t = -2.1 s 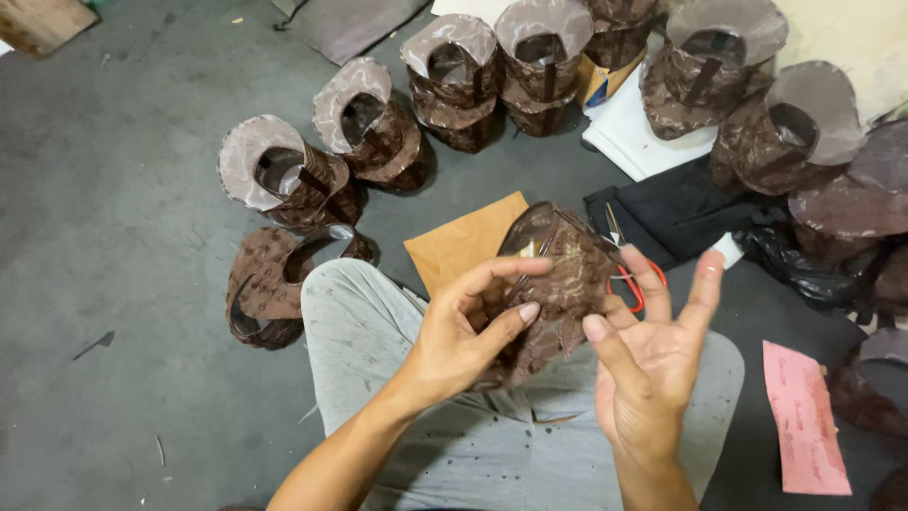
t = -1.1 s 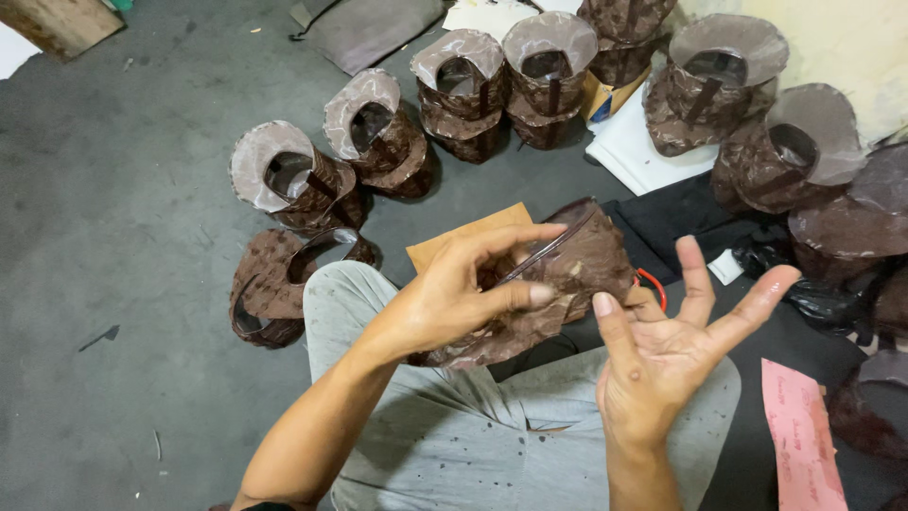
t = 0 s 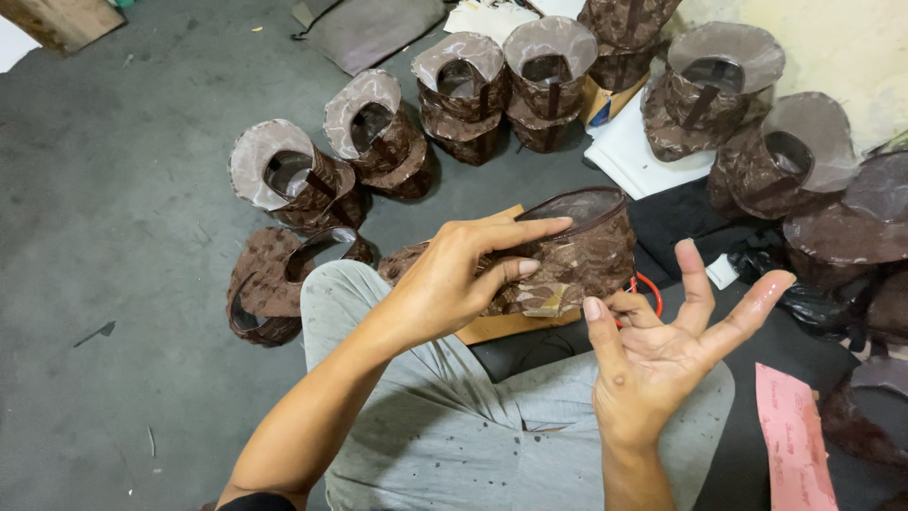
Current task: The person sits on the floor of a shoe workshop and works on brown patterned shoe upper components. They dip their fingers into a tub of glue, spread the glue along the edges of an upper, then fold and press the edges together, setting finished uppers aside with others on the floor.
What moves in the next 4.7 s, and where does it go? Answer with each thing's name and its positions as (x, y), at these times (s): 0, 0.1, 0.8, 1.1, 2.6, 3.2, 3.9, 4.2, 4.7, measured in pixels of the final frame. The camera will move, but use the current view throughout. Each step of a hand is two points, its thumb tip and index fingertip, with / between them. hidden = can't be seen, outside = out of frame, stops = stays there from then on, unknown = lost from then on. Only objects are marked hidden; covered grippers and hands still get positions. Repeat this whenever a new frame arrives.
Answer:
brown patterned shoe upper: (550, 267) (550, 267) (545, 272) (546, 273) (550, 278) (551, 277) (520, 274) (500, 272) (505, 273)
left hand: (528, 269)/(568, 214) (526, 270)/(568, 216) (519, 273)/(555, 219) (522, 272)/(556, 221) (530, 288)/(553, 232) (527, 290)/(553, 233) (504, 260)/(546, 231) (503, 248)/(542, 229) (503, 248)/(544, 229)
right hand: (591, 304)/(777, 286) (590, 305)/(777, 285) (592, 304)/(774, 275) (592, 305)/(781, 276) (590, 310)/(772, 280) (588, 312)/(766, 282) (563, 311)/(742, 302) (553, 310)/(713, 304) (561, 310)/(718, 307)

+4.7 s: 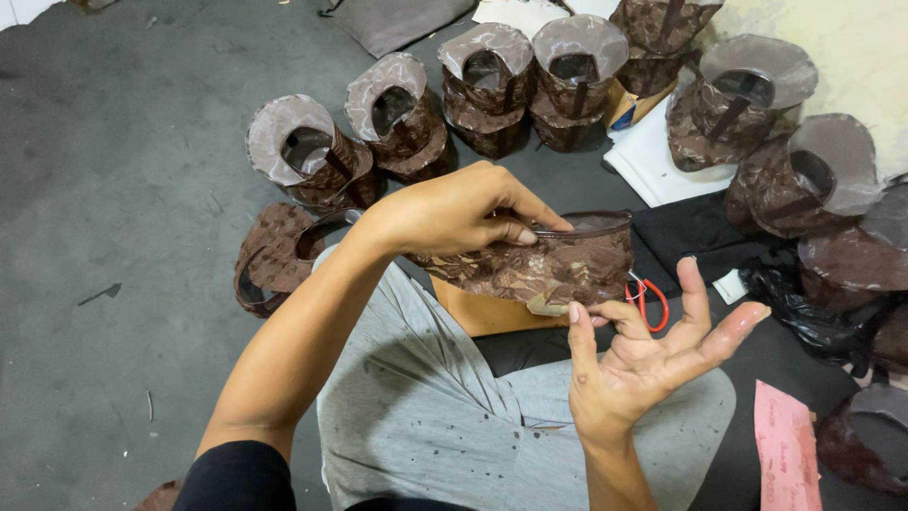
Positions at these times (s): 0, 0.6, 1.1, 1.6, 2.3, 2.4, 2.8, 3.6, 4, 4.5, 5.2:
brown patterned shoe upper: (528, 265) (526, 267) (527, 266) (538, 265) (532, 293) (538, 284) (539, 265) (531, 271) (527, 273) (521, 274) (518, 279)
left hand: (527, 241)/(571, 225) (521, 244)/(566, 225) (521, 245)/(566, 226) (521, 247)/(565, 224) (530, 265)/(556, 248) (518, 245)/(536, 208) (502, 314)/(508, 286) (502, 304)/(494, 266) (497, 304)/(487, 262) stops
right hand: (578, 308)/(745, 316) (577, 312)/(749, 313) (578, 313)/(748, 314) (592, 314)/(753, 314) (563, 303)/(694, 240) (568, 301)/(706, 251) (578, 300)/(712, 286) (565, 310)/(699, 297) (558, 314)/(686, 295) (552, 321)/(675, 283) (551, 322)/(664, 272)

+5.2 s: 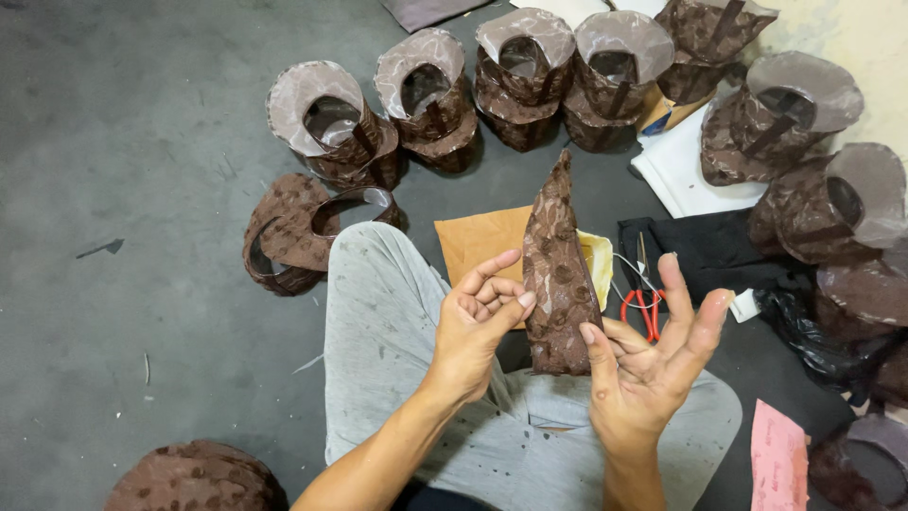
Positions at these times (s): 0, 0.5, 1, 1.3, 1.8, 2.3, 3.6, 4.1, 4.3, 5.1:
brown patterned shoe upper: (559, 281) (556, 286) (554, 286) (558, 283) (556, 285) (554, 285) (562, 309) (573, 279) (573, 278) (581, 280)
left hand: (527, 301)/(517, 255) (528, 303)/(518, 255) (525, 305)/(523, 258) (523, 303)/(527, 265) (524, 308)/(525, 266) (524, 309)/(525, 266) (536, 312)/(519, 266) (533, 309)/(527, 265) (523, 306)/(503, 254) (547, 321)/(512, 261)
right hand: (590, 329)/(726, 293) (593, 325)/(732, 289) (592, 321)/(730, 287) (595, 324)/(734, 290) (595, 322)/(732, 287) (593, 320)/(730, 284) (604, 307)/(737, 260) (594, 306)/(734, 255) (596, 307)/(750, 271) (599, 311)/(742, 287)

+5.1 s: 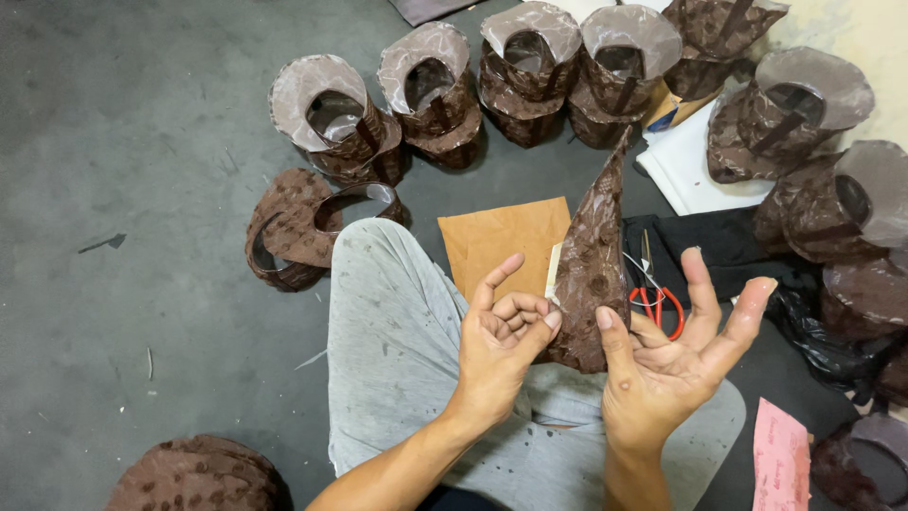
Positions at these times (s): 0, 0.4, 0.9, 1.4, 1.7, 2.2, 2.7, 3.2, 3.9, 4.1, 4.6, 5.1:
left hand: (554, 320)/(518, 258) (555, 320)/(518, 257) (553, 320)/(519, 258) (550, 321)/(528, 267) (554, 328)/(527, 257) (559, 330)/(536, 251) (506, 287)/(477, 231) (485, 275)/(480, 241) (520, 306)/(536, 292) (545, 326)/(552, 314) (545, 321)/(547, 324) (543, 321)/(545, 324)
right hand: (606, 310)/(755, 287) (602, 314)/(749, 291) (607, 316)/(762, 298) (607, 316)/(761, 303) (608, 309)/(750, 284) (597, 317)/(740, 283) (597, 317)/(742, 285) (601, 307)/(731, 264) (602, 312)/(737, 274) (599, 313)/(731, 276) (596, 317)/(728, 276) (591, 319)/(725, 269)

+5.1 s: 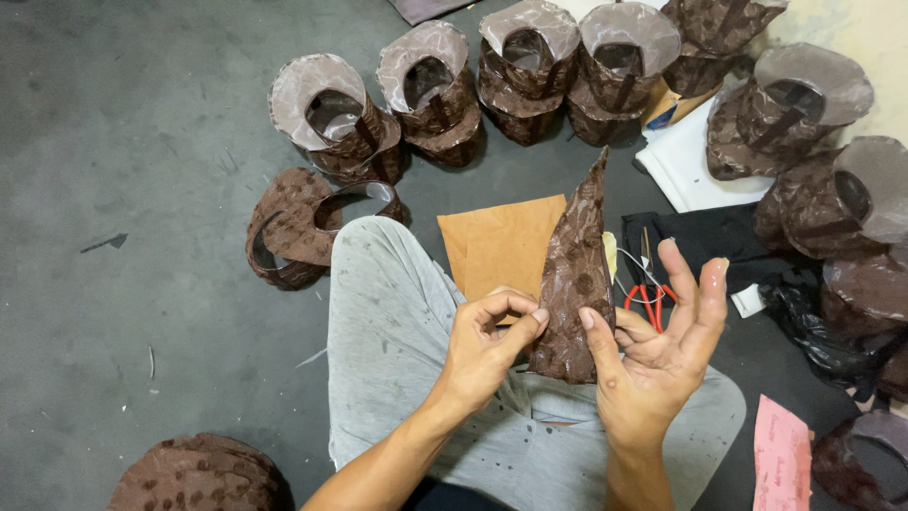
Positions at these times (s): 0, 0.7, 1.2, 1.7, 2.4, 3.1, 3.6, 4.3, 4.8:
brown patterned shoe upper: (576, 287) (576, 288) (563, 289) (515, 307) (505, 304) (507, 303) (398, 222) (340, 168) (356, 169)
left hand: (541, 317)/(544, 320) (540, 319)/(544, 319) (534, 317)/(536, 321) (493, 305)/(504, 297) (503, 309)/(497, 285) (507, 306)/(499, 282) (400, 225)/(386, 211) (348, 167)/(345, 139) (353, 168)/(356, 141)
right hand: (589, 314)/(721, 264) (589, 313)/(718, 261) (579, 316)/(677, 243) (542, 333)/(572, 231) (556, 324)/(617, 216) (566, 315)/(640, 216) (683, 303)/(755, 284) (689, 310)/(746, 291) (682, 311)/(730, 290)

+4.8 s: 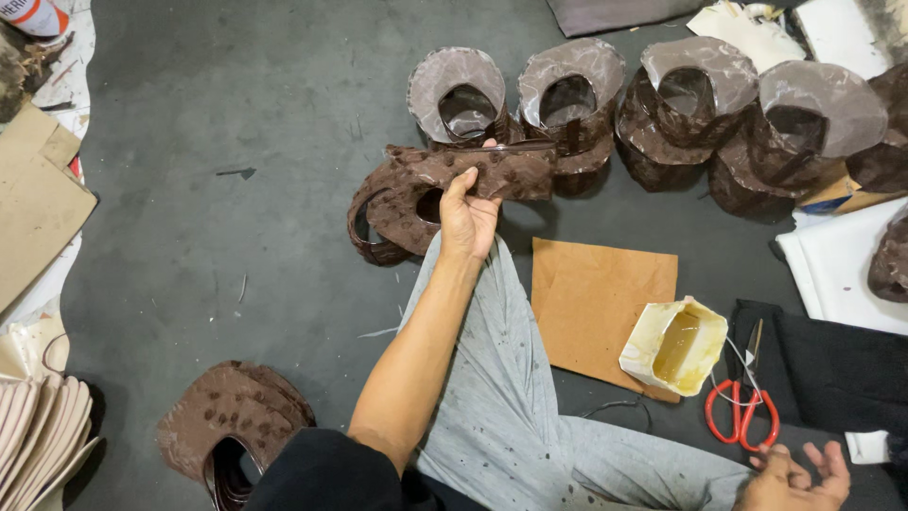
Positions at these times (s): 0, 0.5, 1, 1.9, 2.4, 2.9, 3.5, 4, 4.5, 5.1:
brown patterned shoe upper: (475, 172) (475, 171) (495, 179) (726, 334) (688, 354) (674, 364) (615, 347) (572, 300) (595, 366) (605, 353)
left hand: (473, 171)/(483, 145) (474, 171)/(485, 145) (482, 178)/(502, 155) (582, 360)/(597, 335) (609, 404)/(623, 361) (605, 409)/(621, 371) (595, 379)/(601, 320) (592, 377)/(594, 302) (566, 375)/(584, 316) (596, 407)/(621, 347)
right hand: (783, 432)/(856, 433) (788, 432)/(852, 433) (797, 449)/(866, 450) (792, 476)/outside (732, 508)/outside (686, 509)/outside outside (689, 365)/(708, 348) (670, 350)/(688, 353) outside/(657, 432)

